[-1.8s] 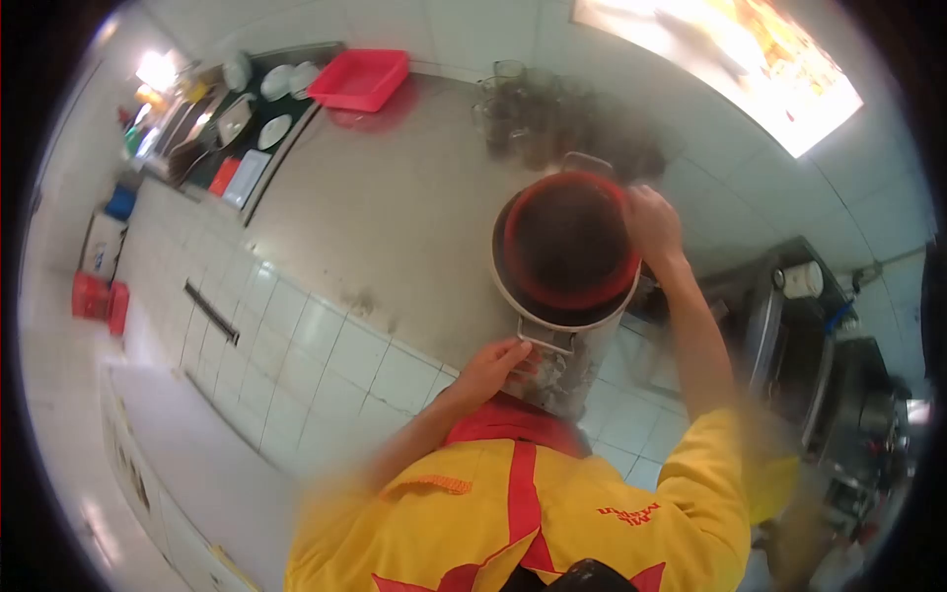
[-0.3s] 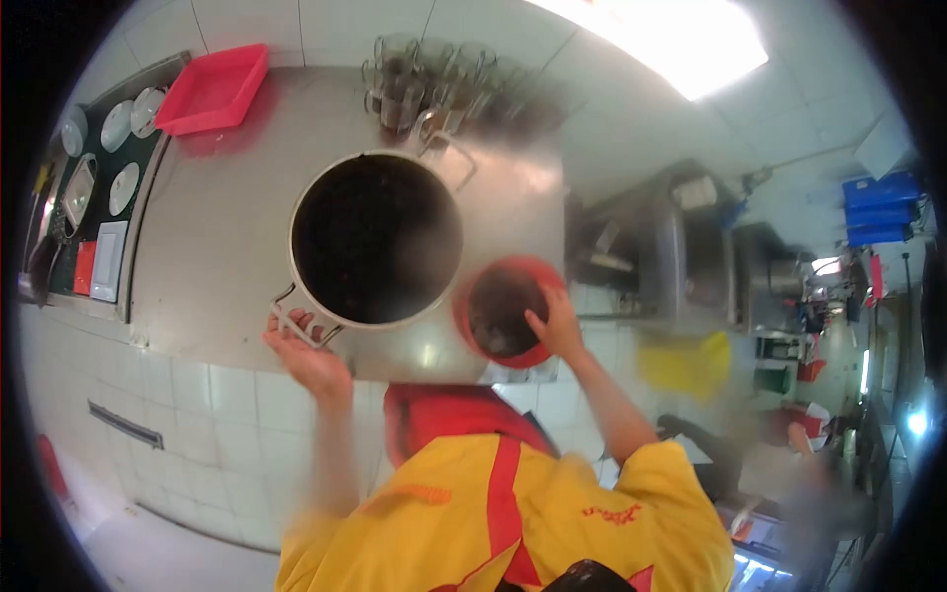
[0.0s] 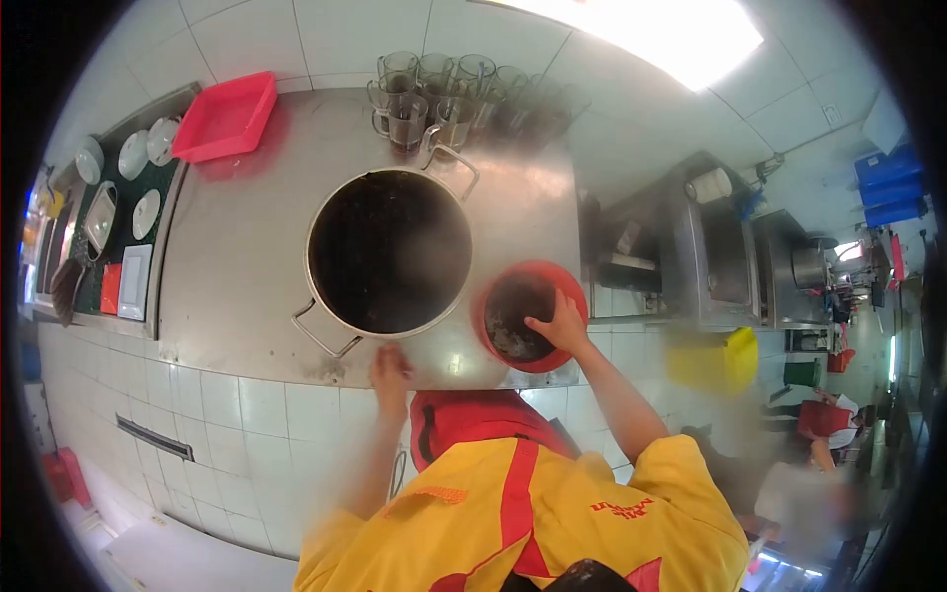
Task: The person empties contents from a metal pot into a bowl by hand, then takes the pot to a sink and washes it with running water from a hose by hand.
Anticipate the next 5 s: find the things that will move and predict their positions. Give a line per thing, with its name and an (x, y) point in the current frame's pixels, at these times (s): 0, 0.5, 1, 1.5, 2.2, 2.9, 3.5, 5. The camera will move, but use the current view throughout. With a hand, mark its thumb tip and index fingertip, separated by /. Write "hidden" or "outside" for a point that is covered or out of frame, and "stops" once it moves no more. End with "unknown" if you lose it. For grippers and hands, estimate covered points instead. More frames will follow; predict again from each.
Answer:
round red plastic colander: (530, 315) (534, 316) (557, 317) (599, 301) (583, 290) (604, 309) (574, 287) (550, 307)
left hand: (391, 349)/(394, 344) (494, 341)/(479, 329) (508, 323)/(500, 304) (563, 328)/(547, 297) (558, 321)/(534, 311) (561, 323)/(545, 300) (552, 318)/(529, 293) (525, 326)/(497, 306)
right hand: (530, 320)/(560, 285) (509, 329)/(514, 294) (551, 339)/(564, 301) (564, 331)/(574, 300) (635, 220)/(644, 206) (578, 299)/(581, 277) (560, 319)/(565, 304) (640, 190)/(641, 188)

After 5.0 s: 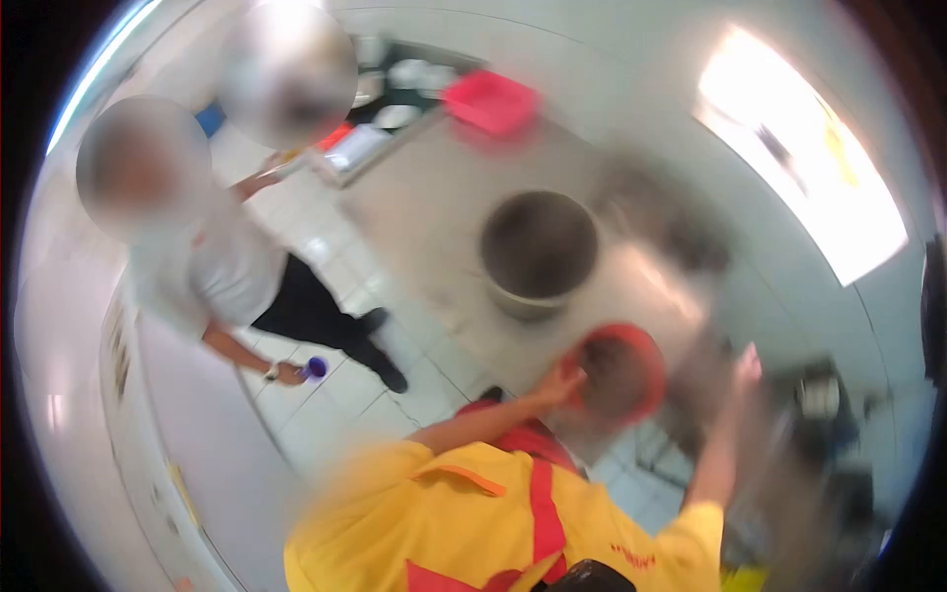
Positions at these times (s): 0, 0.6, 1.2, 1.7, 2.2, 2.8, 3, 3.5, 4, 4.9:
large metal pot: (537, 252) (537, 252) (537, 252) (542, 258) (544, 259) (547, 279) (544, 280) (548, 280) (555, 297) (559, 298)
left hand: (584, 372)/(576, 347) (478, 366)/(490, 381) (425, 425)/(422, 435) (433, 409)/(432, 416) (429, 414)/(428, 424) stops
right hand: (748, 346)/(752, 348) (653, 317)/(659, 300) (562, 316)/(565, 282) (551, 319)/(554, 302) (550, 320)/(554, 310) (498, 342)/(501, 324) (500, 341)/(503, 317) (512, 348)/(527, 342) (507, 354)/(524, 357) (496, 355)/(519, 337)

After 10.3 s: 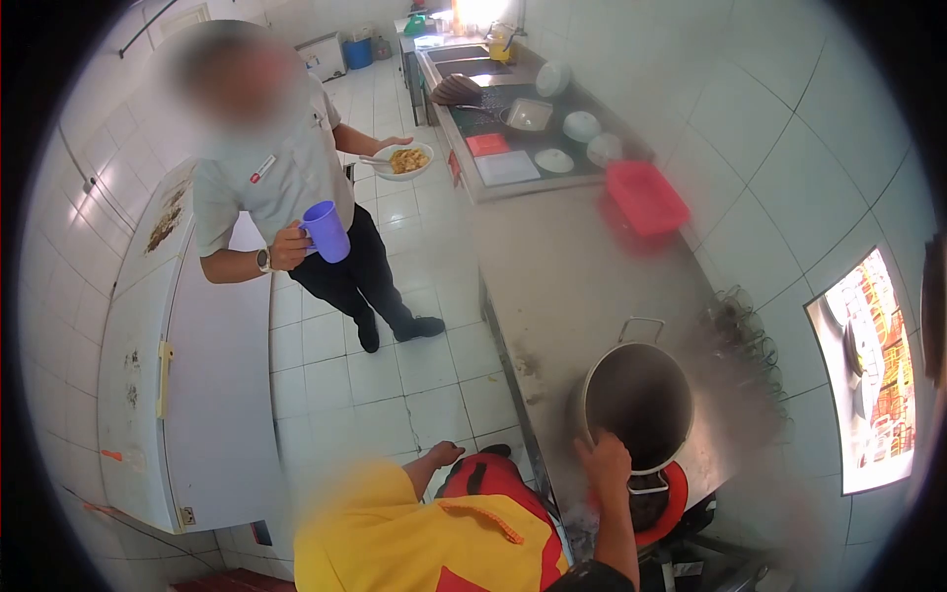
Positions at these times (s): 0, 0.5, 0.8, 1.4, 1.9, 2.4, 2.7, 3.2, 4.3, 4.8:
right hand: (580, 444)/(599, 431) (581, 443)/(600, 430) (580, 442)/(600, 430) (585, 441)/(602, 440) (585, 440)/(598, 438) (583, 443)/(600, 437) (581, 446)/(599, 438) (581, 446)/(598, 438) (582, 444)/(601, 437) (619, 425)/(630, 412)

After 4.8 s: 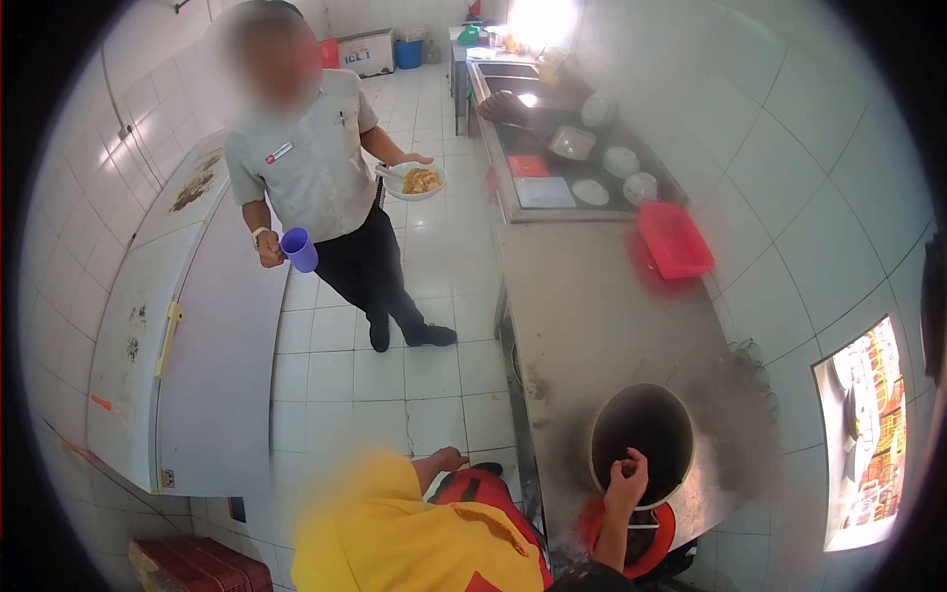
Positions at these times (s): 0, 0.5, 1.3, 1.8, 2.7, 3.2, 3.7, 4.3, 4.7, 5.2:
right hand: (616, 462)/(628, 451) (603, 452)/(603, 459) (605, 449)/(601, 469) (605, 448)/(603, 469) (607, 447)/(604, 467) stops

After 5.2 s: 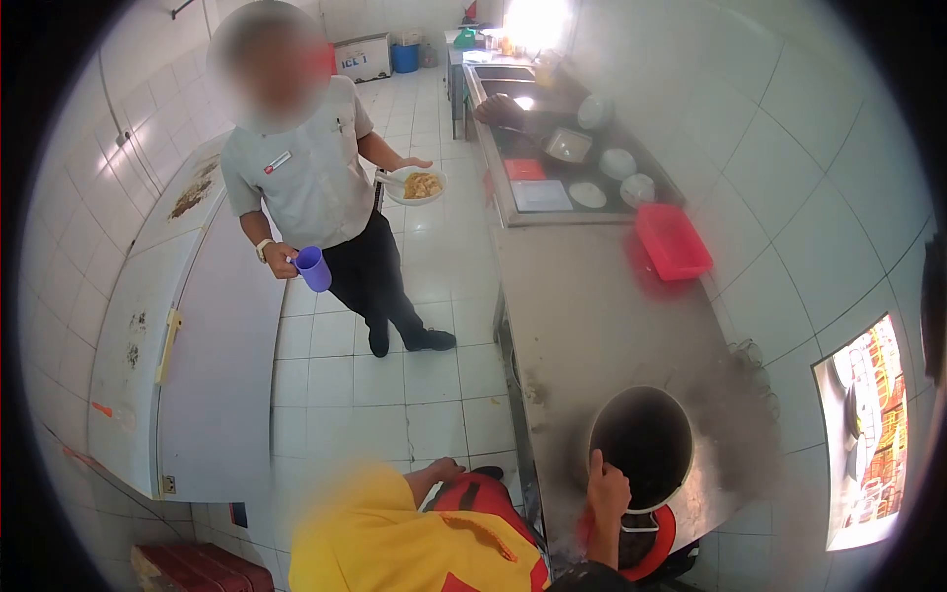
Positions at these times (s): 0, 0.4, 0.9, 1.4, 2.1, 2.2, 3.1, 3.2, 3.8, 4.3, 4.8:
left hand: (467, 472)/(457, 473) (467, 469)/(457, 472) (467, 470)/(457, 472) (470, 470)/(460, 472) (469, 467)/(459, 470) (469, 468)/(460, 470) (473, 469)/(462, 470) (473, 467)/(462, 470) (475, 470)/(465, 471) (475, 469)/(465, 471) (470, 452)/(469, 454)

